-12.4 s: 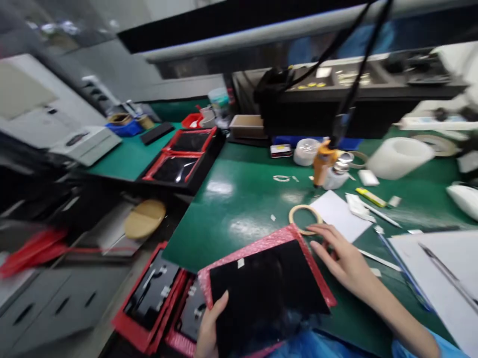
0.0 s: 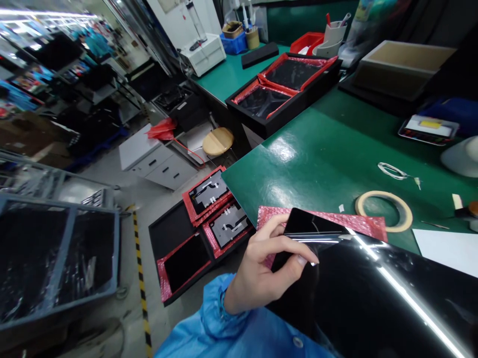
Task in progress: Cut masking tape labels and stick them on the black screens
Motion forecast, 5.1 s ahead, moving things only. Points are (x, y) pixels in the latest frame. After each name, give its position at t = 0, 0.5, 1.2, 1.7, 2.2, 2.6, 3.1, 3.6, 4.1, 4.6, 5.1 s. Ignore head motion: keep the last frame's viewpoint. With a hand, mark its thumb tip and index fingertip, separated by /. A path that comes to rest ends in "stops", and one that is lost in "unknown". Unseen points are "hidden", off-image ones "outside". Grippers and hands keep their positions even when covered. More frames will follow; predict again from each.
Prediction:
black screen panel: (381, 303) (360, 295) (297, 268) (275, 241) (277, 234) stops
left hand: (306, 251)/(317, 265) (297, 239)/(304, 212) (301, 296)/(337, 283) (283, 266)/(317, 260) (347, 322)/(355, 294) (389, 346)/(391, 330) (391, 348)/(398, 332) (388, 348)/(395, 331) (384, 351)/(394, 333) (384, 351)/(393, 331) (388, 347)/(394, 331)

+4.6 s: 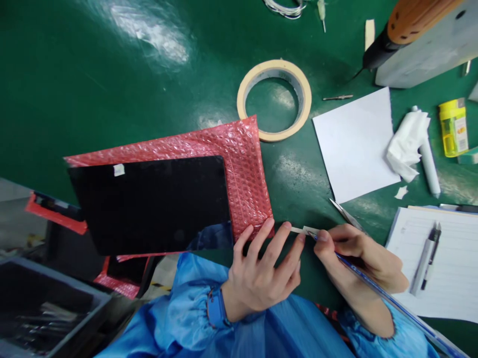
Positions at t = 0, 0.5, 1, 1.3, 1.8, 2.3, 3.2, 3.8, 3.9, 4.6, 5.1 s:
blue ballpoint pen: (385, 295) (386, 295) (387, 297) (388, 297) (390, 298) (389, 298) (394, 300) stops

